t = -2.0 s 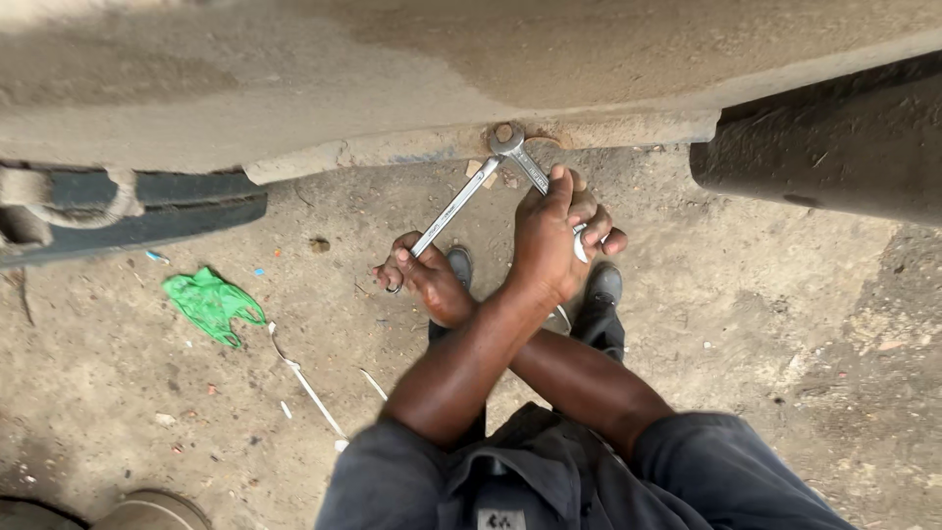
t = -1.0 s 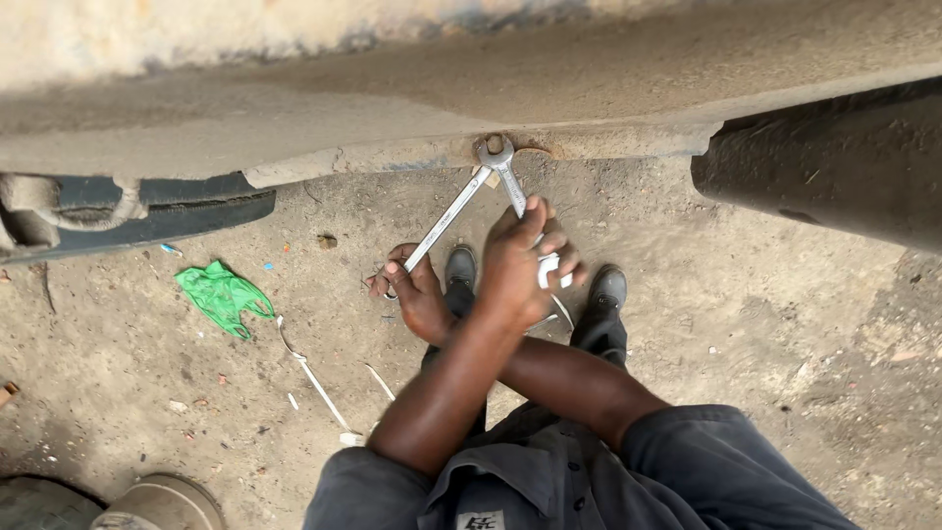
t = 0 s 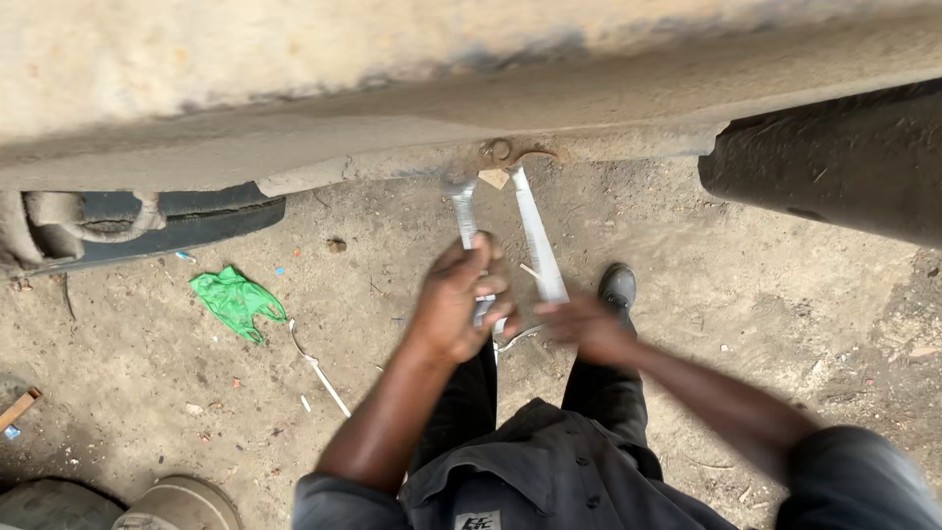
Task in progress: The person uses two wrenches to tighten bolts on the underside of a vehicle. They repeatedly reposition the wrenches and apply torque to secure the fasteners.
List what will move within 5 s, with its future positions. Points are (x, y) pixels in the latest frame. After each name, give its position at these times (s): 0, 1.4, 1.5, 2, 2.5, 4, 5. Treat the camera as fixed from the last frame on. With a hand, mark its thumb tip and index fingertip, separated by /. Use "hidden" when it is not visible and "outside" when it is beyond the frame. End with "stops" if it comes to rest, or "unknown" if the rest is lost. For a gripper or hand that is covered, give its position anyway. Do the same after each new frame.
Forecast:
short open-end wrench: (473, 256) (472, 247) (503, 251) (591, 169) (583, 154) (479, 252) (587, 142)
long offset ring wrench: (540, 250) (533, 245) (465, 244) (439, 215) (454, 229) (530, 240) (443, 216)
left hand: (475, 230)/(494, 252) (479, 235)/(494, 255) (505, 238)/(519, 253) (585, 144)/(609, 163) (574, 120)/(598, 132) (483, 222)/(497, 238) (575, 119)/(596, 125)
right hand: (537, 321)/(526, 301) (528, 295)/(516, 286) (448, 279)/(443, 266) (380, 251)/(374, 248) (400, 272)/(395, 272) (530, 296)/(516, 284) (399, 258)/(390, 263)

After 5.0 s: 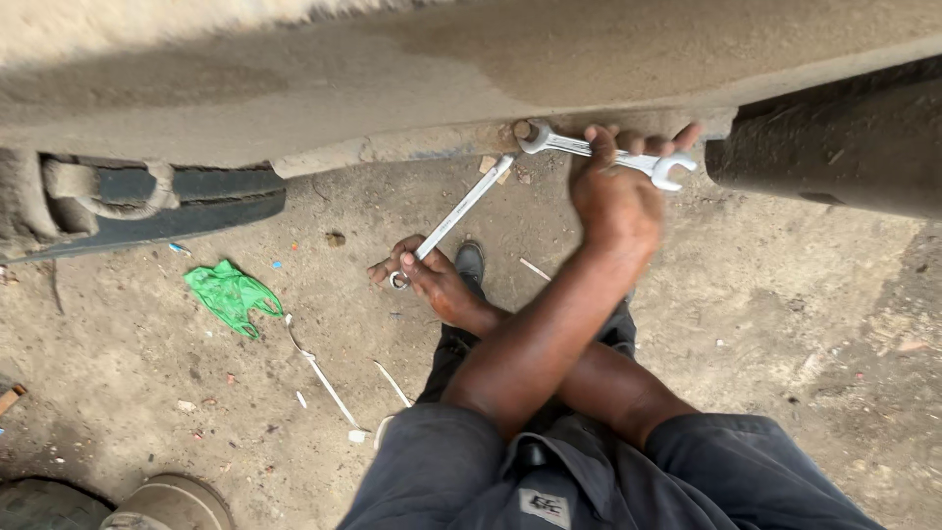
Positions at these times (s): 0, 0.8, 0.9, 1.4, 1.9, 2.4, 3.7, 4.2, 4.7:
short open-end wrench: (603, 153) (560, 212) (547, 210) (545, 213) (403, 281) (572, 222) (525, 295) (601, 188) (532, 215)
long offset ring wrench: (452, 219) (561, 267) (547, 257) (532, 258) (649, 217) (505, 232) (607, 231) (493, 213) (626, 222)
left hand: (592, 131)/(613, 137) (569, 182)/(577, 198) (566, 188)/(574, 207) (546, 209)/(560, 226) (467, 283)/(458, 293) (572, 222)/(586, 236) (532, 297)/(533, 313) (606, 172)/(616, 189) (559, 216)/(548, 225)
right hand: (408, 262)/(398, 266) (555, 291)/(538, 289) (551, 291)/(534, 289) (514, 297)/(505, 290) (690, 240)/(679, 260) (478, 275)/(470, 270) (620, 279)/(605, 277) (457, 247)/(448, 245) (659, 278)/(640, 270)

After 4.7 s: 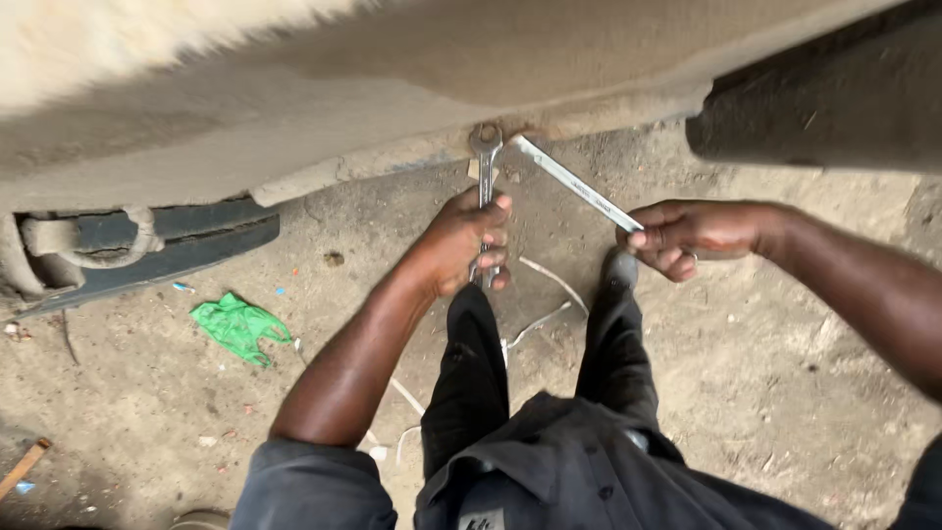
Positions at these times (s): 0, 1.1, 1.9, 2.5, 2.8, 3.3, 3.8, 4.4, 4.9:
short open-end wrench: (486, 203) (550, 183) (512, 172) (509, 175) (515, 183) (518, 180) (530, 175) (513, 180) (528, 195)
long offset ring wrench: (596, 202) (489, 235) (492, 185) (508, 191) (511, 193) (465, 168) (466, 166) (511, 187) (563, 209)
left hand: (512, 200)/(505, 211) (557, 164)/(569, 169) (511, 163)/(521, 162) (508, 161)/(519, 167) (511, 169)/(525, 174) (513, 168)/(523, 171) (522, 151)/(535, 154) (505, 167)/(522, 168) (531, 178)/(543, 197)
right hand: (638, 254)/(619, 248) (456, 285)/(459, 246) (480, 272)/(472, 223) (511, 277)/(490, 255) (504, 214)/(502, 182) (458, 243)/(458, 227) (464, 240)/(464, 232) (512, 205)/(517, 211) (562, 213)/(538, 203)

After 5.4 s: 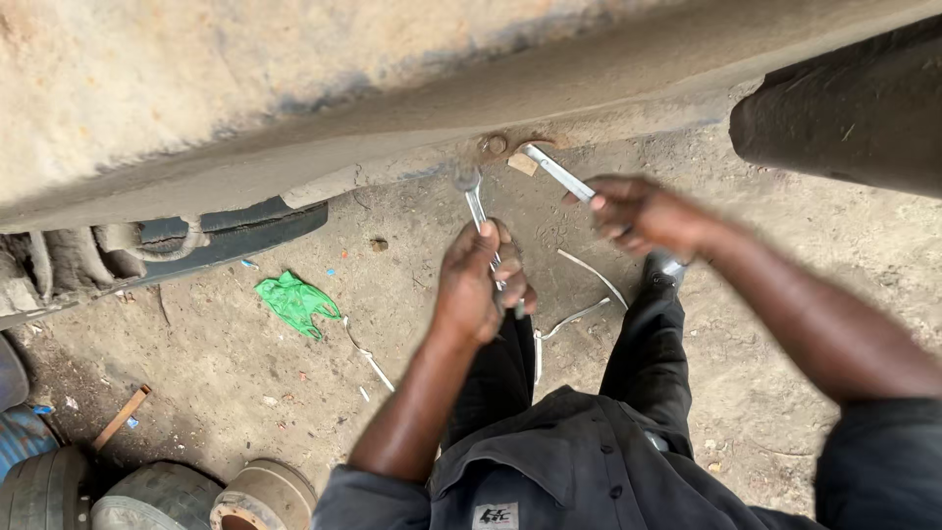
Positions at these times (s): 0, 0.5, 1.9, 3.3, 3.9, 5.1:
short open-end wrench: (487, 241) (542, 181) (475, 244) (486, 230) (541, 180) (480, 251)
long offset ring wrench: (595, 202) (455, 227) (613, 202) (594, 207) (472, 238) (571, 248)
left hand: (487, 217)/(512, 230) (537, 152)/(558, 167) (477, 216)/(491, 234) (488, 202)/(508, 214) (535, 159)/(555, 155) (493, 224)/(496, 247)
right hand: (599, 208)/(580, 195) (439, 232)/(435, 228) (621, 213)/(604, 209) (614, 211)/(595, 211) (456, 251)/(456, 244) (567, 269)/(562, 271)

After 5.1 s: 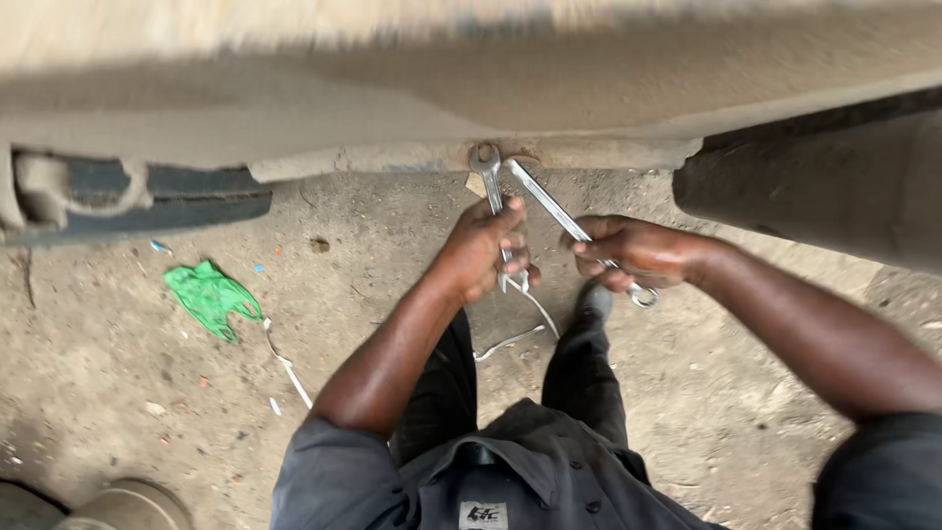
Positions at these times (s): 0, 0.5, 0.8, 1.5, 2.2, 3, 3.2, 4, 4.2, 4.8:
short open-end wrench: (499, 218) (543, 204) (564, 240) (570, 194) (486, 159) (496, 164) (489, 168) (489, 150) (504, 166) (529, 135)
long offset ring wrench: (575, 231) (516, 182) (535, 185) (468, 192) (487, 189) (499, 181) (516, 180) (564, 141) (557, 148) (430, 211)
left hand: (519, 194)/(515, 217) (546, 222)/(549, 202) (542, 204)/(557, 198) (469, 202)/(491, 194) (491, 208)/(506, 195) (498, 210)/(530, 210) (528, 218)/(554, 222) (579, 173)/(594, 176) (569, 178)/(582, 180) (428, 222)/(441, 222)
right hand: (572, 248)/(560, 253) (532, 185)/(516, 198) (565, 188)/(555, 208) (578, 208)/(574, 192) (469, 158)/(465, 130) (494, 137)/(480, 163) (486, 139)/(477, 166) (486, 121)/(474, 154) (487, 120)/(469, 153) (523, 140)/(523, 116)

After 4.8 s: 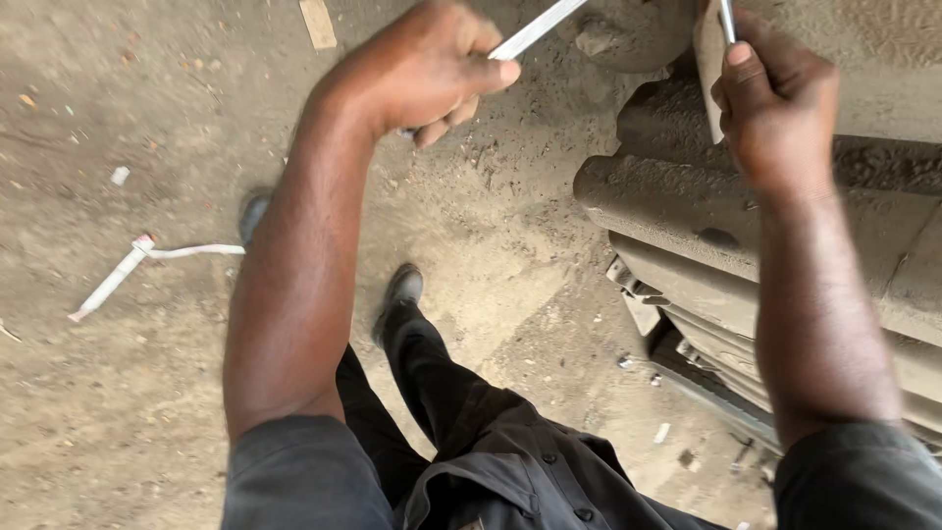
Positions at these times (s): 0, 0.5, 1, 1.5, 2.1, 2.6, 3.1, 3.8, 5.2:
short open-end wrench: (733, 52) (700, 50) (692, 37) (699, 25) (755, 52) outside outside (728, 36) (689, 13)
long offset ring wrench: (508, 50) (514, 41) (506, 41) (606, 103) (600, 68) outside (565, 52) (596, 53) (517, 42)
left hand: (507, 70)/(492, 82) (508, 66)/(510, 70) (481, 72)/(502, 81) (605, 172)/(608, 169) (615, 119)/(616, 129) outside (541, 104)/(521, 134) (615, 108)/(592, 154) (490, 66)/(469, 103)
right hand: (734, 53)/(732, 20) (694, 41)/(686, 20) (700, 30)/(672, 59) (698, 28)/(679, 52) (760, 23)/(712, 55) outside/(684, 15) outside/(691, 8) (745, 21)/(700, 55) outside/(675, 18)

